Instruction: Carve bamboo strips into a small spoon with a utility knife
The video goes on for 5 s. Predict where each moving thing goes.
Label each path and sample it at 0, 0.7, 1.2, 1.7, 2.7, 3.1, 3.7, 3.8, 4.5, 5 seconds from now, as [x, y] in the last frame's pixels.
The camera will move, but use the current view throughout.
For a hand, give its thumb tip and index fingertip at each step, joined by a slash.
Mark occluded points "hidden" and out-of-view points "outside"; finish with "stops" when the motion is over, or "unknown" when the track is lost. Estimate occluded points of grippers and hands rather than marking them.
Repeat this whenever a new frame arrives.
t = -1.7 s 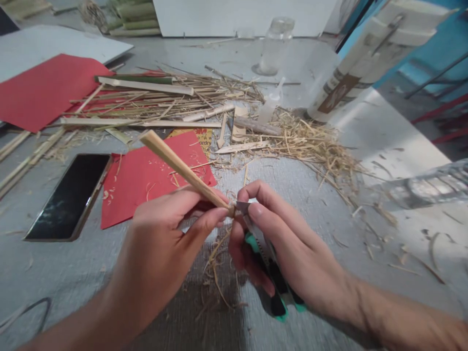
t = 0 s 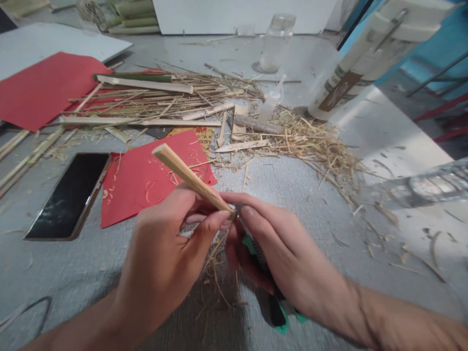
green and black utility knife: [265, 264] [267, 269] [267, 267] [268, 269] [267, 265] [267, 265] [271, 271] stops
right hand: [235, 202]/[204, 208] [236, 201]/[204, 203] [237, 199]/[206, 194] [238, 197]/[208, 198] [236, 201]/[209, 201] [235, 201]/[207, 201] [235, 202]/[205, 206] [235, 200]/[205, 206] [232, 204]/[204, 223] [237, 200]/[206, 204]

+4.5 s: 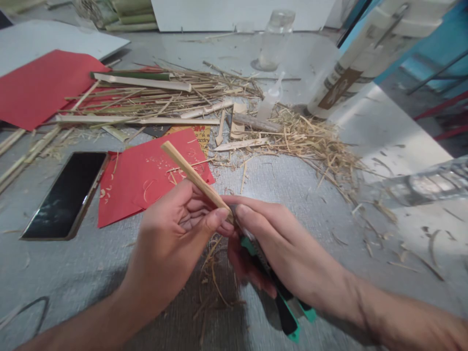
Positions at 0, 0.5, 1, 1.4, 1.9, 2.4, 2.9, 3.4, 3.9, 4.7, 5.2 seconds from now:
flat bamboo strip: [200, 182] [196, 181] [196, 184] [195, 182] [195, 182] [183, 197] [195, 180] [214, 148] [223, 148] [237, 162] [241, 160]
green and black utility knife: [268, 269] [267, 269] [267, 271] [271, 275] [278, 242] [283, 252] [274, 250] [284, 192] [287, 192] [270, 214] [269, 214]
left hand: [232, 206]/[227, 208] [232, 207]/[227, 206] [229, 210]/[225, 208] [232, 207]/[225, 207] [230, 208]/[226, 196] [240, 217]/[228, 211] [239, 216]/[234, 213] [228, 206]/[223, 212] [223, 193]/[215, 207] [224, 209]/[223, 224] [223, 202]/[221, 218]
right hand: [230, 203]/[202, 222] [234, 199]/[204, 203] [231, 204]/[203, 216] [231, 198]/[203, 222] [226, 206]/[239, 215] [221, 224]/[237, 221] [222, 218]/[242, 218] [267, 193]/[258, 183] [255, 197]/[253, 182] [248, 217]/[247, 207] [244, 226]/[242, 212]

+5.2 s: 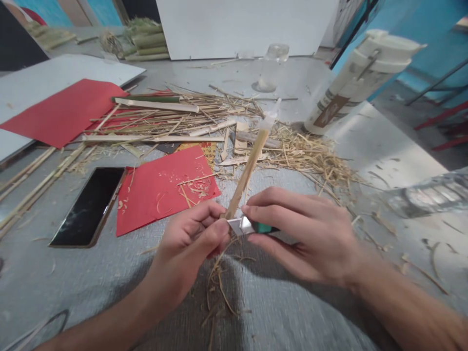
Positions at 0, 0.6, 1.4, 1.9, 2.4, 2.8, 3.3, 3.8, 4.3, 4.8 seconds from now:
flat bamboo strip: [245, 177] [246, 180] [257, 210] [244, 183] [262, 203] [245, 189] [262, 205] [246, 189] [244, 192] [247, 211]
green and black utility knife: [271, 225] [275, 214] [312, 188] [277, 217] [337, 163] [276, 217] [340, 161] [284, 201] [300, 191] [309, 199]
left hand: [230, 215]/[229, 228] [237, 222]/[233, 238] [255, 239]/[246, 261] [238, 218]/[228, 233] [246, 229]/[239, 242] [236, 220]/[232, 231] [246, 234]/[241, 247] [236, 220]/[234, 232] [227, 222]/[221, 236] [231, 232]/[233, 234]
right hand: [249, 236]/[247, 223] [257, 221]/[258, 212] [287, 182]/[286, 178] [254, 224]/[252, 215] [299, 164]/[298, 165] [252, 226]/[251, 213] [305, 158]/[308, 159] [261, 205]/[262, 197] [274, 189]/[275, 181] [267, 193]/[273, 186]

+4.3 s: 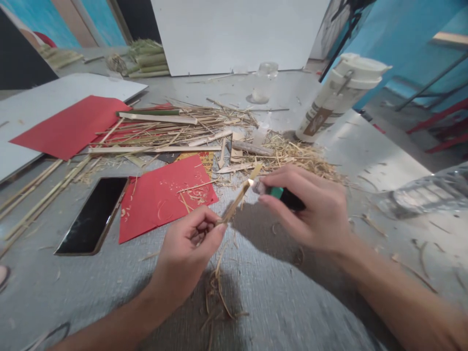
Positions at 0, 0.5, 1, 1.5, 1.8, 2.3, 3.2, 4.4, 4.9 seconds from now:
flat bamboo strip: [238, 198] [241, 215] [250, 209] [233, 192] [226, 191] [225, 185] [240, 202] [263, 213] [234, 190]
green and black utility knife: [287, 196] [295, 203] [290, 205] [281, 197] [268, 215] [258, 219] [281, 189] [299, 169] [261, 222]
left hand: [224, 227]/[218, 240] [227, 236]/[229, 237] [243, 242]/[242, 238] [229, 218]/[233, 224] [228, 214]/[225, 220] [227, 214]/[218, 218] [238, 232]/[240, 235] [248, 247]/[247, 249] [234, 227]/[223, 226]
right hand: [264, 195]/[264, 187] [259, 198]/[263, 192] [263, 199]/[266, 178] [253, 198]/[270, 196] [249, 223]/[257, 211] [246, 226]/[247, 221] [263, 193]/[265, 190] [282, 167]/[287, 169] [247, 231]/[249, 222]

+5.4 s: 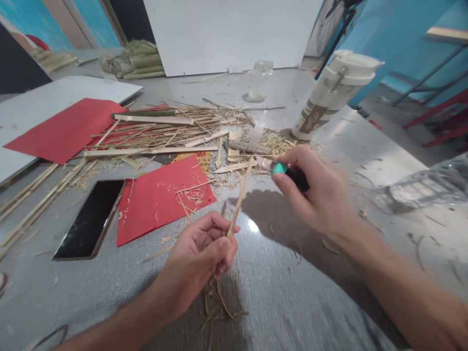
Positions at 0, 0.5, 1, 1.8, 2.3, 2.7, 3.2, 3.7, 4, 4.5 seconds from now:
flat bamboo strip: [240, 201] [237, 204] [237, 204] [232, 190] [236, 190] [237, 194] [227, 190] [231, 190] [237, 194] [238, 203]
green and black utility knife: [291, 175] [277, 190] [279, 187] [256, 217] [263, 211] [270, 200] [296, 177] [262, 207] [269, 204] [288, 184]
left hand: [237, 233]/[230, 235] [231, 235]/[231, 238] [231, 231]/[231, 234] [225, 225]/[224, 229] [226, 227]/[227, 231] [230, 228]/[229, 231] [226, 222]/[213, 223] [230, 229]/[217, 230] [235, 233]/[220, 236] [236, 236]/[220, 237]
right hand: [272, 178]/[274, 176] [261, 199]/[261, 193] [260, 197]/[261, 191] [249, 221]/[249, 211] [251, 215]/[252, 205] [255, 206]/[257, 197] [274, 179]/[278, 176] [252, 210]/[253, 201] [259, 210]/[259, 201] [265, 194]/[267, 188]

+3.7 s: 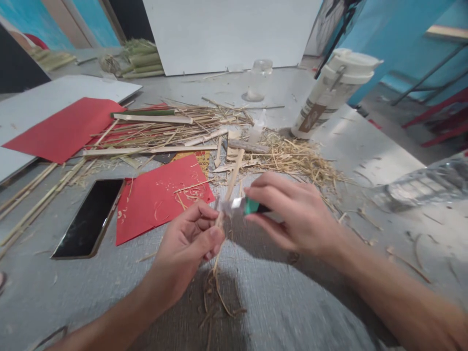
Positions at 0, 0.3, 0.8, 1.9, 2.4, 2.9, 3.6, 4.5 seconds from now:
flat bamboo strip: [230, 189] [235, 192] [237, 202] [230, 185] [238, 199] [232, 186] [228, 182] [228, 184]
green and black utility knife: [261, 206] [268, 202] [286, 182] [259, 209] [302, 176] [272, 199] [256, 211] [262, 207]
left hand: [229, 227]/[215, 228] [233, 232]/[219, 234] [234, 234]/[219, 235] [221, 217]/[212, 220] [228, 223]/[221, 240] [225, 214]/[223, 224] [226, 218]/[224, 230] [220, 221]/[223, 228]
right hand: [251, 208]/[252, 199] [258, 208]/[257, 200] [264, 193]/[266, 187] [246, 214]/[249, 206] [277, 180]/[282, 174] [255, 200]/[258, 194] [239, 222]/[243, 213] [248, 215]/[250, 205]

